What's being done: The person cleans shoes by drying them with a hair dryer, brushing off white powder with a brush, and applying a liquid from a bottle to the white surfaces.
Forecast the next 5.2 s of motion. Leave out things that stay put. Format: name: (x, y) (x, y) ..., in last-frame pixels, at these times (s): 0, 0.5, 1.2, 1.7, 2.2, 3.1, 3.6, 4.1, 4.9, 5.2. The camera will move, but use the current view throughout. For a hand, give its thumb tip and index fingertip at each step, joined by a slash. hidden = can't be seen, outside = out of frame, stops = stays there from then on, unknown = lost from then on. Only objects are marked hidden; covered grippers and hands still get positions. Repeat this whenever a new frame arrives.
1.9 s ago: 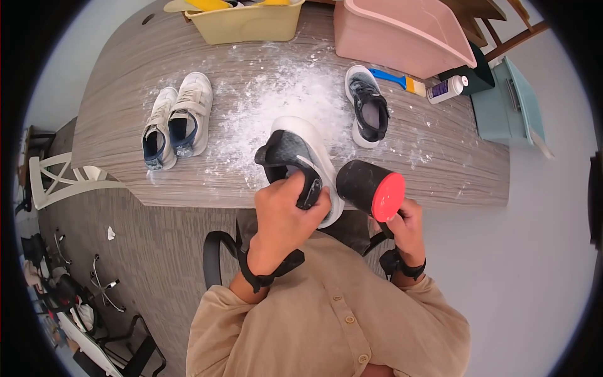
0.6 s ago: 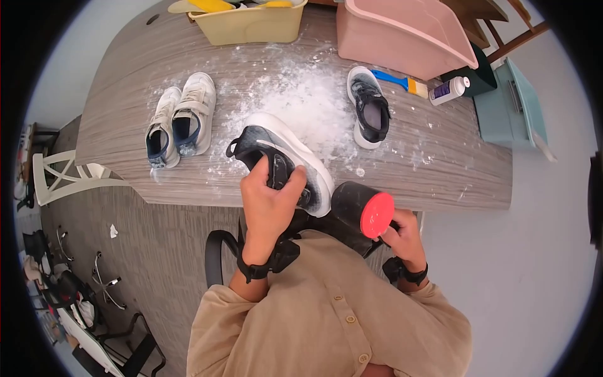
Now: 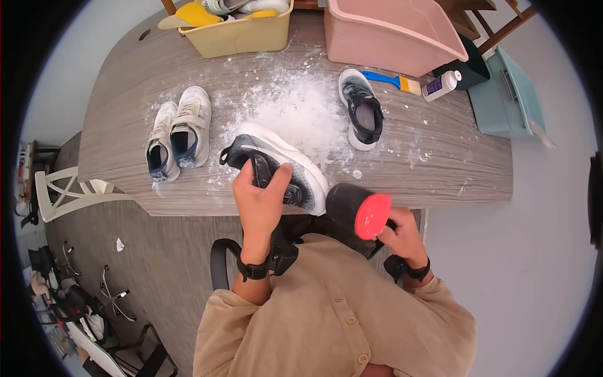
black sneaker with white sole: (279, 165) (283, 166) (311, 82) (330, 89) (336, 94) (328, 103) (328, 103) (331, 110) outside outside
black sneaker with white sole: (361, 108) (361, 108) (361, 108) (361, 108) (361, 108) (361, 108) (361, 108) (360, 105) outside outside
black and red hair dryer: (360, 210) (353, 229) (408, 210) (425, 202) (463, 138) (454, 102) (456, 109) stops
left hand: (284, 164)/(280, 166) (280, 157)/(273, 161) (271, 76)/(302, 78) (295, 85)/(319, 82) (327, 92)/(335, 100) (291, 120)/(286, 107) (283, 126)/(287, 116) (256, 134)/(263, 125) (260, 138)/(267, 129) (253, 141)/(260, 132)
right hand: (374, 230)/(366, 218) (370, 240)/(364, 228) (418, 232)/(405, 227) (437, 224)/(418, 215) (464, 162)/(472, 149) (452, 122)/(463, 108) (356, 148)/(354, 117) (350, 135)/(357, 123) outside outside

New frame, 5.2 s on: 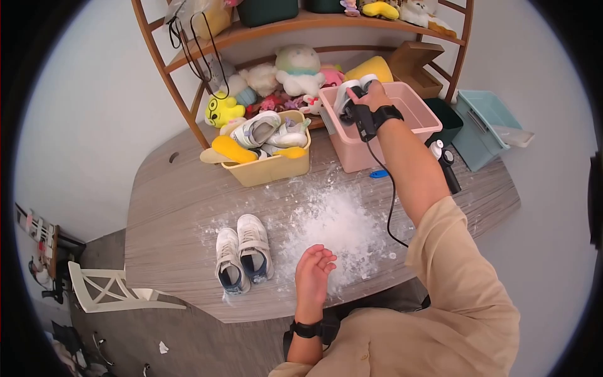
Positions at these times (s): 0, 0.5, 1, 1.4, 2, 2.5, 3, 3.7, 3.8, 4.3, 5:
black sneaker with white sole: (368, 88) (361, 93) (362, 95) (361, 94) (367, 109) stops
white sneaker with navy heel: (230, 261) (230, 261) (230, 261) (230, 261) (230, 261) (230, 261) (253, 249) (343, 228) stops
white sneaker with navy heel: (254, 248) (254, 248) (254, 248) (254, 248) (254, 248) (254, 248) (283, 243) (373, 227) (373, 227) (373, 227) (369, 222)
left hand: (318, 255)/(320, 247) (320, 256)/(322, 248) (319, 258)/(322, 251) (320, 256)/(322, 249) (335, 252)/(337, 245) (262, 289)/(250, 271) (292, 274)/(281, 263) (374, 261)/(367, 243) (367, 263)/(361, 246) (360, 260)/(362, 248) (360, 259)/(359, 245)
right hand: (370, 78)/(364, 78) (359, 87)/(358, 92) (362, 93)/(357, 99) (362, 92)/(358, 101) (383, 74)/(377, 83) (409, 220)/(392, 226) (441, 233)/(427, 234) (446, 245)/(433, 246) (443, 247)/(430, 248) (409, 241)/(400, 239) (378, 234)/(378, 217)

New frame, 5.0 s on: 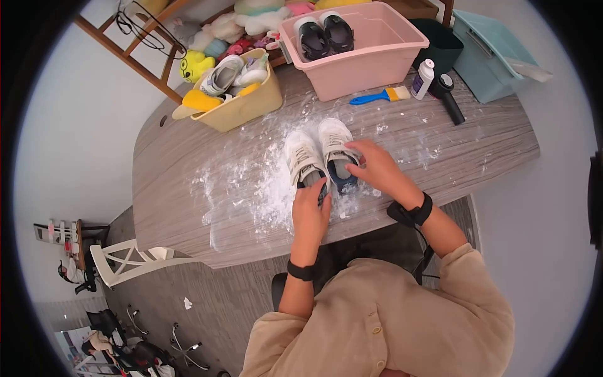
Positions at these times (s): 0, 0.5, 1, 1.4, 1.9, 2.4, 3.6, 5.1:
white sneaker with navy heel: (305, 162) (303, 158) (304, 160) (279, 168) (271, 171) (268, 180) stops
white sneaker with navy heel: (338, 153) (336, 149) (337, 151) (358, 147) (358, 145) (358, 148) (337, 149) (347, 159)
left hand: (328, 196)/(325, 180) (328, 196)/(324, 179) (326, 199)/(319, 180) (302, 202)/(295, 188) (291, 203)/(284, 190) (341, 192)/(332, 175) (359, 177)/(347, 163) (335, 166)/(327, 150)
right hand: (350, 167)/(349, 147) (349, 167)/(349, 145) (350, 194)/(346, 173) (365, 190)/(362, 174) (371, 187)/(370, 169) (382, 156)/(379, 143) (362, 151)/(362, 147) (343, 150)/(338, 136)

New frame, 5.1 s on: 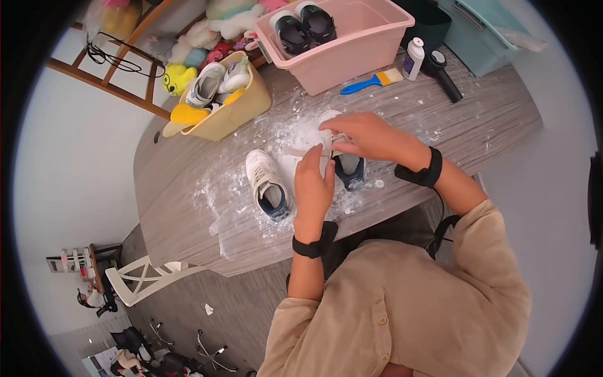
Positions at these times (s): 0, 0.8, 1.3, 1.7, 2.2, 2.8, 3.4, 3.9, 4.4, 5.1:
left hand: (332, 164)/(322, 148) (327, 156)/(322, 149) (334, 139)/(325, 144) (330, 140)/(322, 142) (337, 162)/(326, 149) (335, 164)/(328, 155) (326, 170)/(316, 157) (339, 163)/(334, 151) (343, 164)/(347, 156) (349, 161)/(353, 147)
right hand: (337, 148)/(331, 133) (344, 117)/(352, 122) (341, 120)/(352, 129) (345, 123)/(352, 129) (358, 164)/(352, 154) (361, 155)/(358, 147) (361, 163)/(355, 146) (359, 148)/(351, 135) (363, 143)/(365, 139) (366, 161)/(363, 154)

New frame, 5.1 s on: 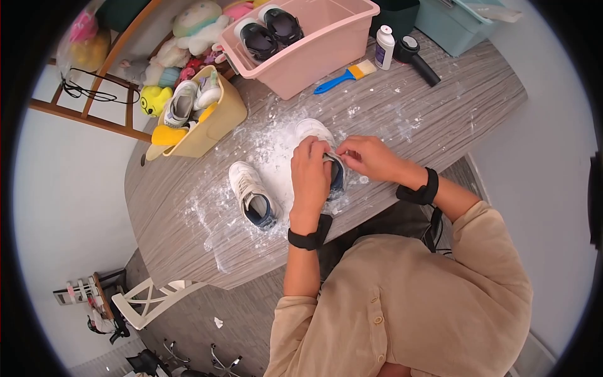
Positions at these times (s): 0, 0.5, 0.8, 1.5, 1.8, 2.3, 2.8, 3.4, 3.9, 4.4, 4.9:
white sneaker with navy heel: (323, 154) (323, 155) (324, 161) (324, 151) (324, 165) (325, 172) (326, 172) (325, 173) stops
left hand: (328, 162)/(329, 148) (325, 161)/(325, 147) (306, 164)/(300, 153) (304, 177)/(297, 168) (316, 172)/(305, 156) (314, 179)/(304, 164) (318, 180)/(307, 163) (315, 182)/(309, 164) (305, 179)/(309, 164) (303, 180)/(308, 169) (298, 178)/(305, 166)
right hand: (346, 160)/(341, 153) (365, 158)/(361, 152) (349, 158)/(345, 148) (338, 169)/(336, 138) (339, 178)/(335, 151) (340, 173)/(333, 155) (342, 177)/(336, 156) (338, 173)/(332, 143) (335, 173)/(333, 144) (334, 175)/(330, 144) (332, 173)/(329, 140)

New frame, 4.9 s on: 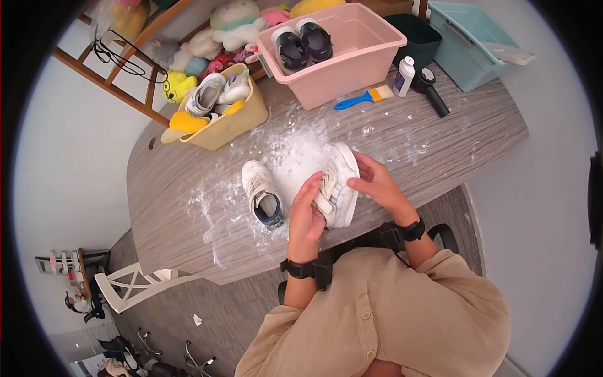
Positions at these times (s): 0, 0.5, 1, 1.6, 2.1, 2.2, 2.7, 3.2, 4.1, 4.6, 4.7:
white sneaker with navy heel: (338, 186) (337, 187) (336, 189) (337, 191) (337, 190) (338, 190) (336, 193) (337, 194) (332, 196) (325, 191) (322, 190)
left hand: (314, 183)/(321, 173) (317, 186)/(321, 176) (313, 187)/(314, 174) (315, 192)/(317, 180) (318, 190)/(317, 178) (317, 190)/(316, 177) (309, 188)/(308, 177) (308, 186)/(305, 176) (304, 188)/(297, 175) (303, 188)/(289, 174) (302, 190)/(286, 176)
right hand: (347, 182)/(346, 153) (349, 186)/(348, 154) (352, 192)/(347, 155) (353, 197)/(347, 158) (357, 197)/(349, 157) (357, 198)/(349, 158) (358, 203)/(346, 163) (364, 199)/(347, 166) (361, 180)/(343, 182) (359, 203)/(341, 181) (358, 207)/(341, 182)

